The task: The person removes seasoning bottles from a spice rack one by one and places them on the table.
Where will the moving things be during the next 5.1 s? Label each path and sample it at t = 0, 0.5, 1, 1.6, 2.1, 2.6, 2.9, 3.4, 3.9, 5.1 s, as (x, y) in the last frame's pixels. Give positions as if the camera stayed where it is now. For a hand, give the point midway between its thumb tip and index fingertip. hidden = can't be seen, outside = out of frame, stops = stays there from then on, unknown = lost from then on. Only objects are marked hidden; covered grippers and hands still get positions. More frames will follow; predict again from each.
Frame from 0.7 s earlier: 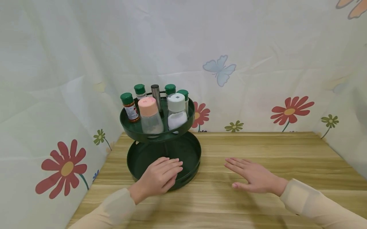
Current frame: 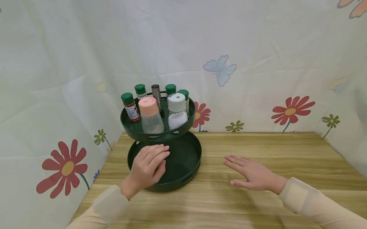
left hand: (170, 155) (158, 141) (146, 129) (139, 125) (134, 123) (135, 123) (134, 123) (132, 122) stops

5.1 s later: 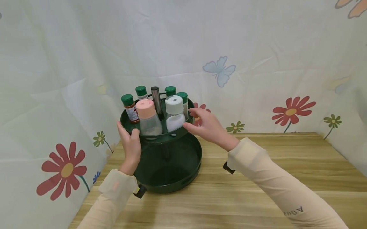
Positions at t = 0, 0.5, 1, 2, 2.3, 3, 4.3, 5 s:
salt shaker with pale blue cap: (175, 114) (175, 114) (175, 115) (176, 114) (176, 114) (176, 113) (175, 107) (178, 105)
right hand: (189, 118) (184, 114) (180, 116) (178, 116) (178, 115) (178, 113) (176, 105) (179, 103)

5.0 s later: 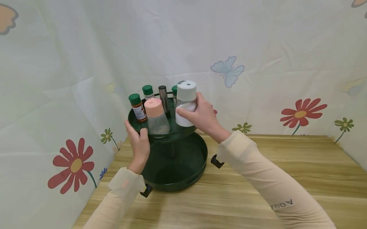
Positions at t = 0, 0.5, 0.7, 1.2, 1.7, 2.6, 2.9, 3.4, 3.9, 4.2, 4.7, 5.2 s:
salt shaker with pale blue cap: (186, 104) (197, 107) (201, 108) (209, 113) (214, 121) (219, 132) (221, 135) (222, 140) (222, 146) (222, 147) (222, 151) (223, 153)
right hand: (186, 103) (196, 104) (199, 105) (207, 110) (211, 118) (217, 129) (219, 131) (220, 137) (221, 142) (220, 143) (220, 147) (222, 149)

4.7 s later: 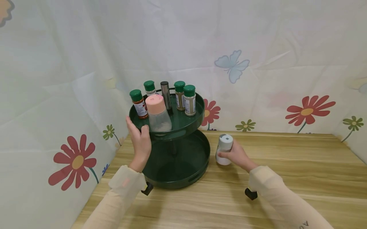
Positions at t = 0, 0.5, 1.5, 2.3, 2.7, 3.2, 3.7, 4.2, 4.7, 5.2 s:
salt shaker with pale blue cap: (225, 149) (227, 152) (227, 153) (226, 152) (226, 153) (227, 161) stops
right hand: (223, 145) (225, 147) (226, 148) (227, 147) (229, 145) (231, 140) (229, 136) (225, 133) (222, 128) (214, 122)

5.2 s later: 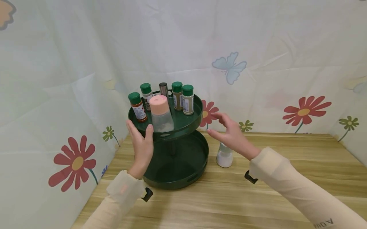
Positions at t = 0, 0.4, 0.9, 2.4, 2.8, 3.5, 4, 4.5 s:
right hand: (212, 122) (203, 119) (194, 115) (170, 110) (166, 114) (165, 118) (165, 118) (168, 114)

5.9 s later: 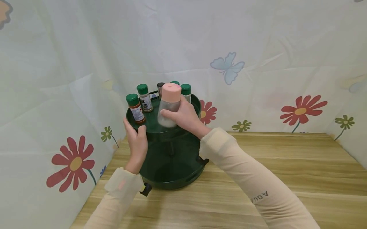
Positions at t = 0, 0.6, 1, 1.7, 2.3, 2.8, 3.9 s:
clear bottle with pink cap: (170, 105) (172, 102) (178, 98) (187, 99) (199, 103) (207, 110) (221, 126)
right hand: (171, 104) (173, 101) (178, 96) (185, 98) (197, 102) (204, 109) (218, 126)

